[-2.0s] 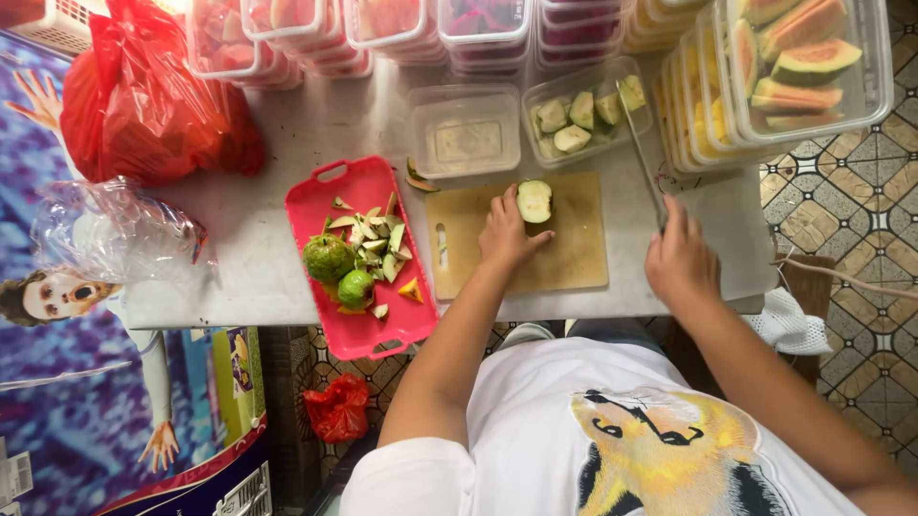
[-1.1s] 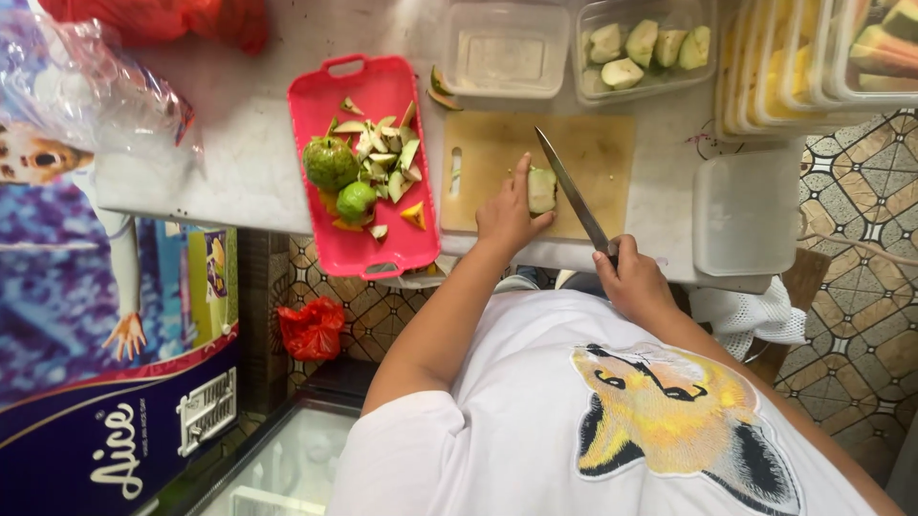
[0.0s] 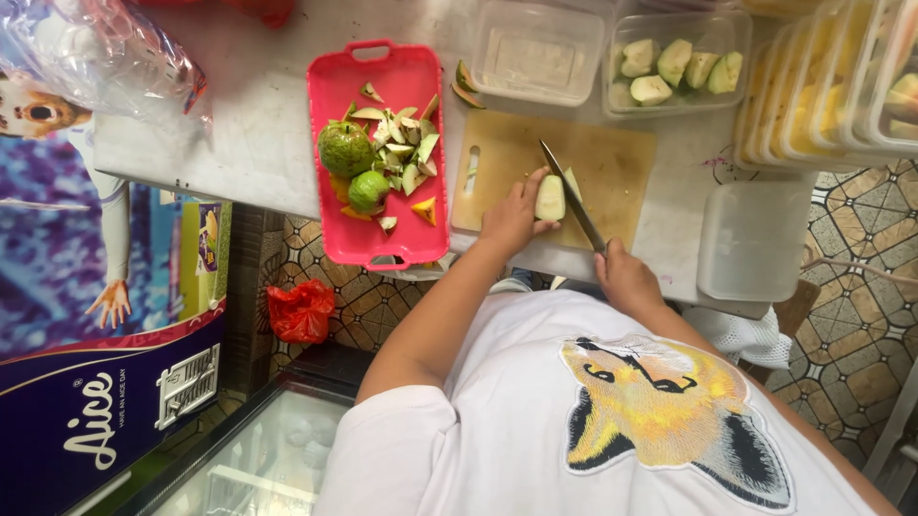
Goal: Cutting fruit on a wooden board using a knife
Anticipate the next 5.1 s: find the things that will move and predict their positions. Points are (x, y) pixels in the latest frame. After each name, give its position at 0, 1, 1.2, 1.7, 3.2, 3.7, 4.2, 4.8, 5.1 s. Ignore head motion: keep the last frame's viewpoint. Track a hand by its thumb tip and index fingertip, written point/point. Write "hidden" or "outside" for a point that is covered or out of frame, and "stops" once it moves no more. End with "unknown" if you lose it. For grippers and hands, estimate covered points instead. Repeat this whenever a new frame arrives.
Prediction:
black-handled kitchen knife: (581, 214) (593, 222) (590, 217) (577, 203) (589, 239) (580, 231) (579, 238) (576, 229) (561, 223)
trimmed guava half: (549, 198) (548, 189) (551, 186) (546, 189) (547, 192) (527, 200) stops
left hand: (555, 227)/(542, 165) (557, 214)/(534, 165) (564, 209)/(538, 165) (559, 209)/(534, 168) (543, 214)/(529, 173) (523, 223)/(509, 172) (534, 226)/(517, 180) (541, 209)/(514, 178) (539, 217)/(513, 181)
right hand: (596, 258)/(610, 261) (614, 261)/(627, 257) (610, 260)/(625, 262) (593, 241)/(608, 242) (612, 283)/(627, 286) (600, 272)/(615, 266) (601, 272)/(617, 269) (601, 265)/(617, 269) (579, 259)/(597, 260)

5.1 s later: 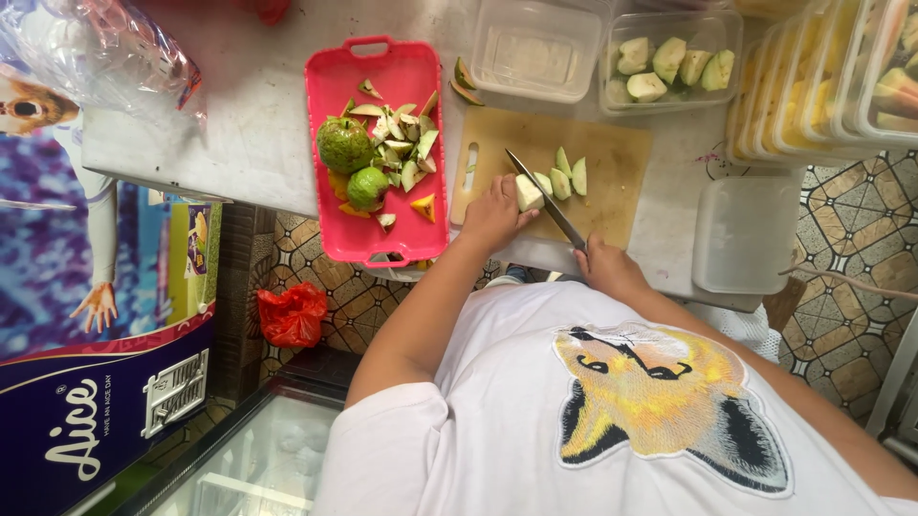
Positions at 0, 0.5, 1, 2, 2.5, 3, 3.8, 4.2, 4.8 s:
black-handled kitchen knife: (558, 216) (561, 222) (553, 226) (623, 190) (641, 191) stops
trimmed guava half: (526, 193) (513, 199) (509, 199) (523, 186) (523, 188) (473, 198) (484, 181) (542, 148) (643, 62)
bunch of guava wedges: (564, 182) (564, 182) (564, 182) (564, 182) (559, 179) (536, 177) (677, 70) (677, 93) (677, 93)
left hand: (536, 212)/(511, 176) (506, 212)/(502, 192) (515, 218)/(496, 196) (533, 212)/(510, 172) (530, 208)/(511, 178) (488, 212)/(463, 188) (500, 196)/(476, 171) (554, 169)/(537, 139) (626, 111)/(634, 51)
right hand: (576, 252)/(594, 254) (587, 257)/(601, 253) (580, 262)/(598, 260) (631, 236)/(650, 210) (545, 196)/(575, 136) (537, 199)/(533, 169) (691, 85)/(679, 66) (745, 109)/(740, 74) (691, 177)/(683, 163)

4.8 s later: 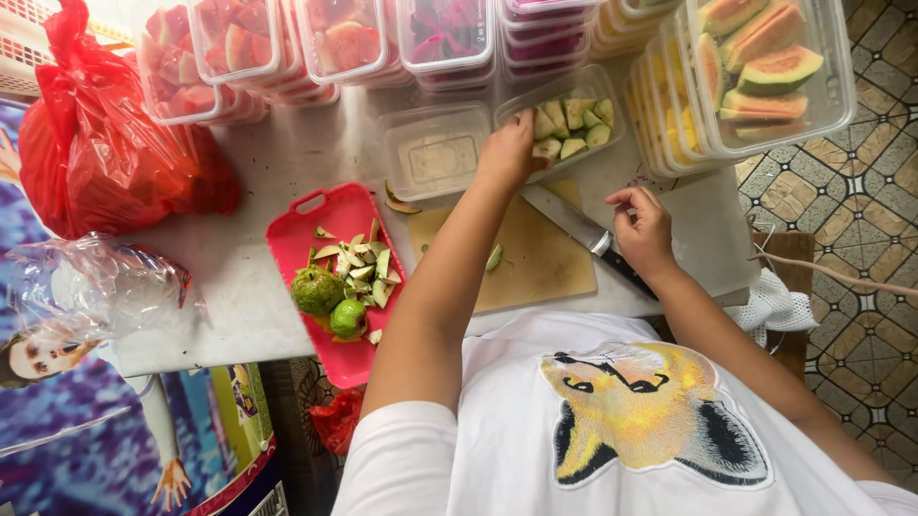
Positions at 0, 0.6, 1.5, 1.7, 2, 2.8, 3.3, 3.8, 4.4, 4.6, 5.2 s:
pale guava sliver: hidden hidden (512, 120) (372, 229) hidden hidden hidden hidden hidden hidden hidden
clear plastic lid: (706, 236) (706, 236) (706, 236) (706, 236) (706, 236) (706, 236) (701, 236) (685, 250) (583, 139) (576, 133) (583, 129)
left hand: (545, 168)/(529, 121) (528, 170)/(512, 150) (507, 134)/(493, 139) (372, 238)/(368, 244) (357, 297)/(332, 301) (421, 271)/(407, 258) (500, 222)/(495, 216) (465, 175)/(485, 174) (583, 215)/(528, 129) (587, 201)/(549, 107) (554, 190)/(562, 101)
right hand: (624, 209)/(609, 202) (594, 155)/(588, 136) (604, 170)/(616, 148) (589, 125)/(602, 129) (564, 102)/(584, 103) (644, 229)/(657, 203) (661, 263)/(733, 200) (654, 293)/(691, 223) (598, 163)/(602, 142) (579, 157)/(596, 146) (570, 186)/(591, 138)

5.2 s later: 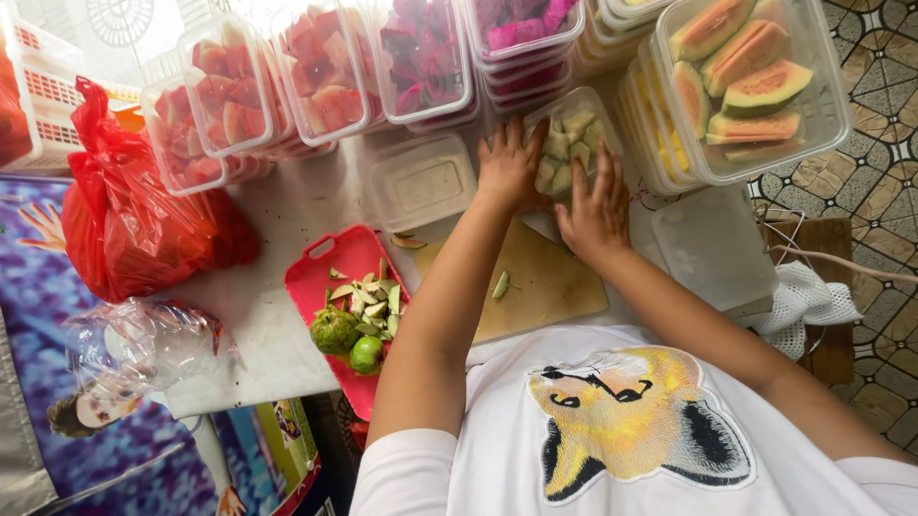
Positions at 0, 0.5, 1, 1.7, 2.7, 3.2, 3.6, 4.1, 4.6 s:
black-handled kitchen knife: (576, 259) (576, 259) (576, 259) (576, 259) (580, 263) (585, 244) (586, 253) (588, 271) (621, 327)
clear container of guava pieces: (567, 146) (567, 146) (567, 146) (567, 146) (533, 163) (545, 157) stops
clear plastic lid: (569, 143) (555, 147) (556, 146) (556, 144) (528, 158) (541, 154) stops
left hand: (546, 207)/(543, 119) (550, 208)/(539, 123) (556, 210)/(540, 125) (555, 205)/(524, 119) (472, 182)/(468, 188) (365, 270)/(324, 274) (368, 303)/(297, 308) (514, 270)/(504, 266) (366, 321)/(313, 320)
right hand: (559, 205)/(573, 156) (571, 213)/(579, 152) (545, 142)/(579, 96) (545, 145)/(573, 95) (614, 285)/(606, 267) (634, 289)/(617, 258) (633, 289)/(626, 258) (638, 313)/(632, 281) (620, 334)/(615, 309)

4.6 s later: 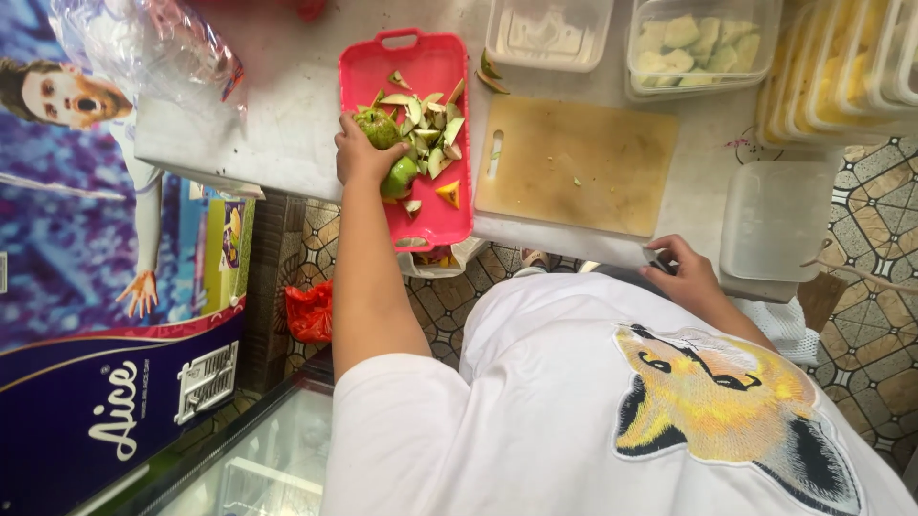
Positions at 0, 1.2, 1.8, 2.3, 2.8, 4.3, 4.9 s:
black-handled kitchen knife: (657, 259) (622, 201) (608, 209) (603, 200) (595, 191) (638, 204) (647, 219)
large green guava: (376, 130) (573, 176) (569, 176) (571, 172) (575, 176) (598, 138) (595, 166)
left hand: (407, 148)/(354, 119) (565, 178)/(552, 161) (568, 178)/(545, 162) (579, 185)/(547, 163) (588, 195)/(551, 162) (498, 130)/(444, 96) (601, 201)/(576, 136)
right hand: (646, 271)/(653, 247) (642, 246)/(646, 247) (636, 250)/(651, 249) (644, 242)/(652, 244) (627, 222)/(633, 219) (654, 249)/(666, 250) (665, 264)/(676, 263)

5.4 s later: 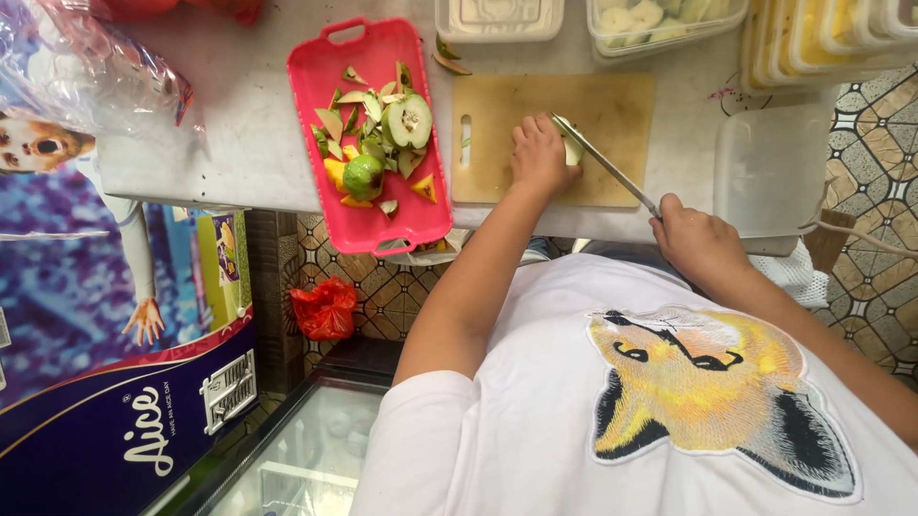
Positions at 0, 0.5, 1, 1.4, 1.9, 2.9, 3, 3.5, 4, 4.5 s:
black-handled kitchen knife: (621, 178) (605, 170) (612, 172) (602, 178) (592, 164) (653, 168) (652, 161) (626, 171) (617, 169) (585, 178)
large green guava: (567, 145) (555, 153) (558, 154) (563, 147) (564, 144) (548, 158) (548, 158) (548, 158) (532, 160) (536, 151)
guava peel trimmings: hidden hidden (589, 119) (589, 119) (589, 119) (597, 133) (603, 127) (527, 101) (442, 72) (442, 72)
left hand: (577, 172)/(542, 122) (540, 186)/(551, 112) (561, 186)/(549, 114) (581, 175)/(537, 114) (579, 177)/(538, 127) (586, 130)/(593, 127) (589, 124)/(599, 119) (416, 121)/(381, 93) (526, 188)/(520, 112) (539, 174)/(517, 134)
right hand: (656, 224)/(674, 224) (626, 209)/(645, 209) (637, 213)/(651, 216) (624, 221)/(638, 221) (609, 208)/(625, 208) (662, 218)/(672, 222) (661, 216)/(672, 221) (640, 223)/(655, 224) (635, 218)/(647, 216) (613, 217)/(629, 213)

